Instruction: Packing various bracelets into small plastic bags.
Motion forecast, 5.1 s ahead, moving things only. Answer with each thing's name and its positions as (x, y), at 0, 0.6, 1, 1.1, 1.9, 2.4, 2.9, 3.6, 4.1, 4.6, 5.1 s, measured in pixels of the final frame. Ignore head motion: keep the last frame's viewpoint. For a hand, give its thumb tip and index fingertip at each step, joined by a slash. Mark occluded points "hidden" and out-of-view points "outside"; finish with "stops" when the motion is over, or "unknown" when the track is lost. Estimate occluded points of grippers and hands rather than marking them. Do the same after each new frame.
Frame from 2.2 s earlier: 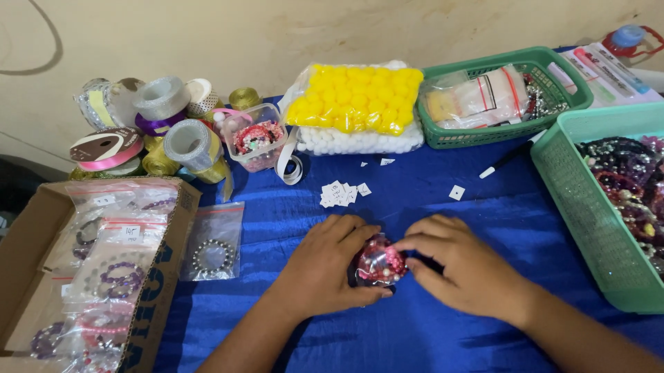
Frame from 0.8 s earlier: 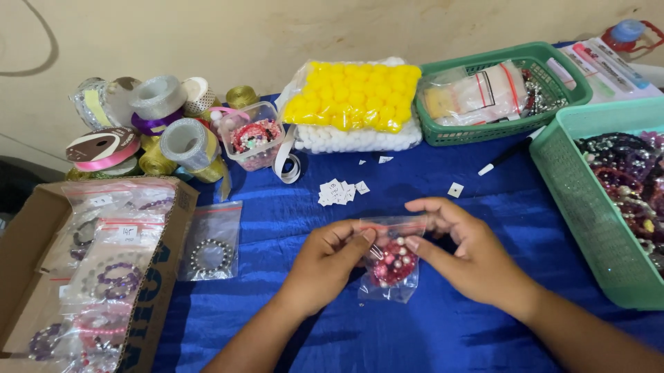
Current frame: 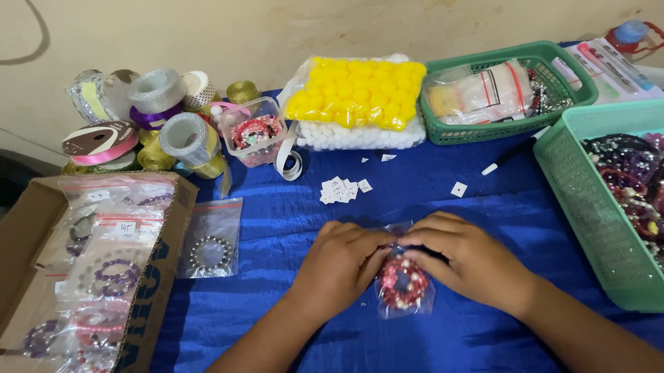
zip bag with red bead bracelet: (405, 276) (393, 278) (394, 280) (393, 280) (389, 278) (388, 278) (388, 279) (388, 275) (390, 275) (380, 267) (254, 233)
left hand: (387, 256)/(392, 242) (372, 268)/(375, 239) (373, 271)/(379, 239) (373, 270)/(379, 239) (369, 261)/(369, 239) (364, 258)/(368, 242) (358, 258)/(364, 240) (356, 252)/(361, 238) (367, 241)/(345, 250) (361, 247)/(353, 248) (236, 222)/(221, 216)
right hand: (413, 258)/(404, 241) (403, 268)/(393, 236) (405, 261)/(389, 237) (405, 261)/(389, 239) (407, 260)/(386, 236) (403, 264)/(378, 235) (398, 268)/(380, 239) (433, 259)/(405, 238) (430, 264)/(410, 237) (416, 262)/(404, 232) (414, 252)/(404, 208)

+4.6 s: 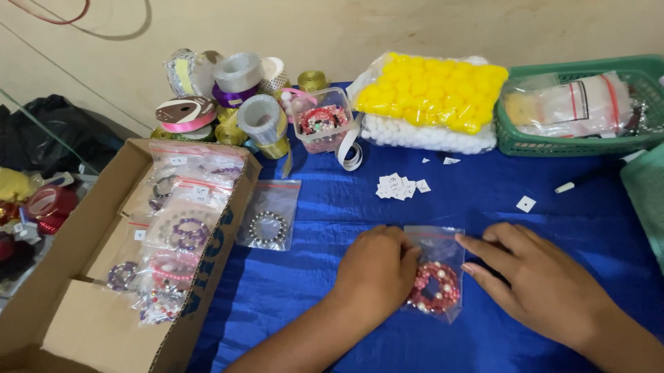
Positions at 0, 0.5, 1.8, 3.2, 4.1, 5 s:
zip bag with red bead bracelet: (434, 276) (310, 222) (277, 213) stops
left hand: (415, 252)/(406, 252) (294, 208)/(281, 201) (450, 271)/(440, 243) (439, 272)/(451, 256) (439, 276)/(456, 261) (451, 279)/(462, 260)
right hand: (471, 278)/(460, 244) (471, 267)/(467, 220) (460, 280)/(455, 240) outside outside outside

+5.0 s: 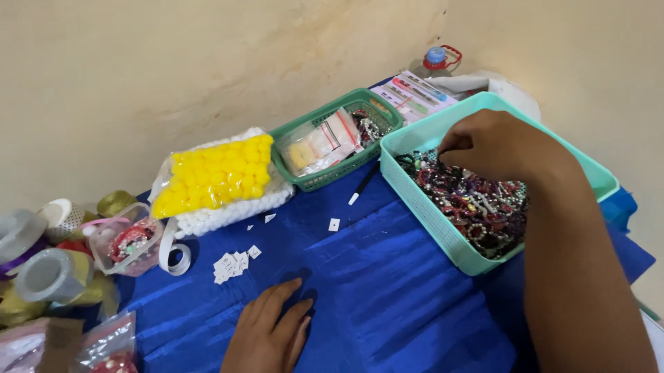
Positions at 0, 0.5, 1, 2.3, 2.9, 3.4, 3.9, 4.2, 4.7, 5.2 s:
black bead bracelet: (440, 155) (379, 143) (301, 302) (296, 307) (293, 305) (292, 306) (288, 315) stops
small clear zip bag: hidden hidden hidden hidden hidden (312, 163) (262, 276) (261, 279) (261, 282) (272, 268)
left hand: (308, 323)/(308, 302) (303, 322)/(300, 299) (296, 321)/(272, 279) (305, 326)/(294, 294) (303, 326)/(293, 294) (301, 327)/(291, 296) (275, 313)/(263, 289) (269, 312)/(266, 298) (286, 318)/(275, 311) (279, 312)/(280, 298)
right hand: (447, 161)/(444, 154) (389, 145)/(391, 144) (306, 298)/(299, 288) (319, 194)/(305, 160) (308, 198)/(308, 173) (313, 184)/(313, 155) (297, 297)/(275, 283) (300, 300)/(291, 284) (297, 307)/(297, 298) (292, 315)/(297, 301)

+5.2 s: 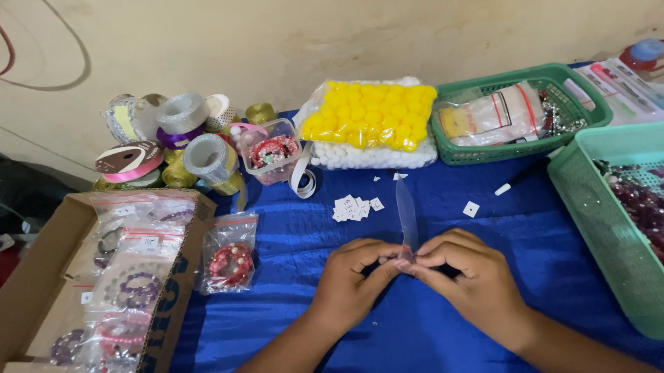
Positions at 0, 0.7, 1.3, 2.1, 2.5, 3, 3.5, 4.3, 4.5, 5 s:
black bead bracelet: (417, 271) (417, 271) (416, 264) (415, 256) (414, 254) (422, 251) (402, 268) (406, 305) (405, 305) (396, 316)
small clear zip bag: (406, 220) (402, 227) (391, 274) (377, 271) (383, 267) (384, 261) (393, 264) (403, 294) stops
left hand: (403, 264)/(405, 252) (404, 269)/(399, 260) (422, 312)/(400, 222) (404, 308)/(383, 226) (407, 299)/(384, 228) (406, 290)/(384, 219) (420, 296)/(392, 216) (381, 246)/(366, 211) (394, 273)/(396, 259) (394, 303)/(400, 270)
right hand: (412, 272)/(423, 261) (438, 236)/(437, 226) (412, 273)/(417, 247) (433, 268)/(436, 251) (433, 265)/(434, 251) (437, 260)/(438, 245) (419, 273)/(416, 246) (425, 248)/(422, 213) (419, 274)/(416, 263) (423, 316)/(410, 273)

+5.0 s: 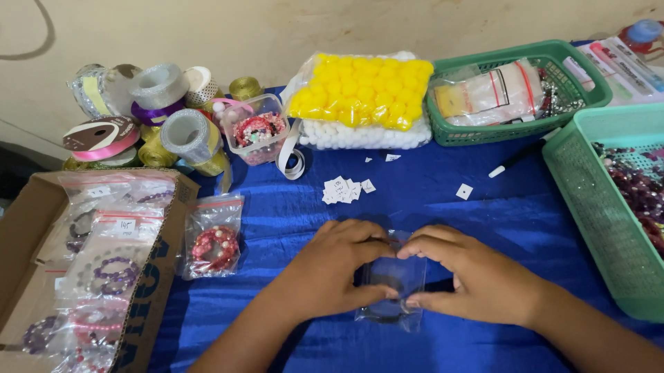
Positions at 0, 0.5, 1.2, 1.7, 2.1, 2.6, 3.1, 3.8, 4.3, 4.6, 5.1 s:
black bead bracelet: (387, 305) (397, 299) (406, 294) (403, 295) (401, 296) (403, 295) (396, 289) (322, 287) (303, 275) (291, 268) (272, 256)
small clear zip bag: (392, 282) (397, 270) (404, 266) (402, 268) (402, 268) (402, 267) (395, 261) (324, 259) (263, 221) (259, 222) (274, 228)
left hand: (385, 291)/(391, 258) (386, 291)/(388, 249) (383, 289)/(382, 246) (383, 287)/(379, 232) (383, 287)/(379, 233) (367, 253)/(370, 236) (379, 262)/(368, 227) (315, 262)/(286, 239) (338, 244)/(290, 219) (349, 258)/(286, 212) (421, 280)/(402, 228)
right hand: (413, 304)/(402, 261) (413, 279)/(400, 244) (417, 273)/(401, 228) (411, 260)/(393, 229) (400, 270)/(390, 232) (434, 244)/(417, 226) (425, 243)/(421, 223) (428, 244)/(417, 213) (427, 245)/(417, 216) (425, 250)/(414, 220) (421, 238)/(419, 197)

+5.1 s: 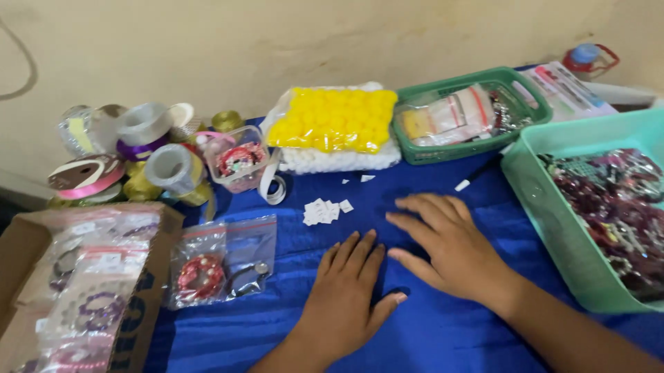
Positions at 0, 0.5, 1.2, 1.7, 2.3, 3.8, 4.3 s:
small clear zip bag: hidden hidden (422, 142) (415, 167) (378, 237) stops
left hand: (398, 296)/(377, 247) (407, 303)/(387, 249) (406, 301)/(386, 249) (404, 299)/(382, 243) (377, 283)/(377, 255) (396, 308)/(386, 294) (403, 313)/(395, 297)
right hand: (396, 256)/(390, 216) (406, 171)/(428, 129) (421, 167)/(426, 150) (426, 205)/(413, 186) (391, 315)/(385, 285) (623, 224)/(624, 228) (613, 205)/(617, 200)

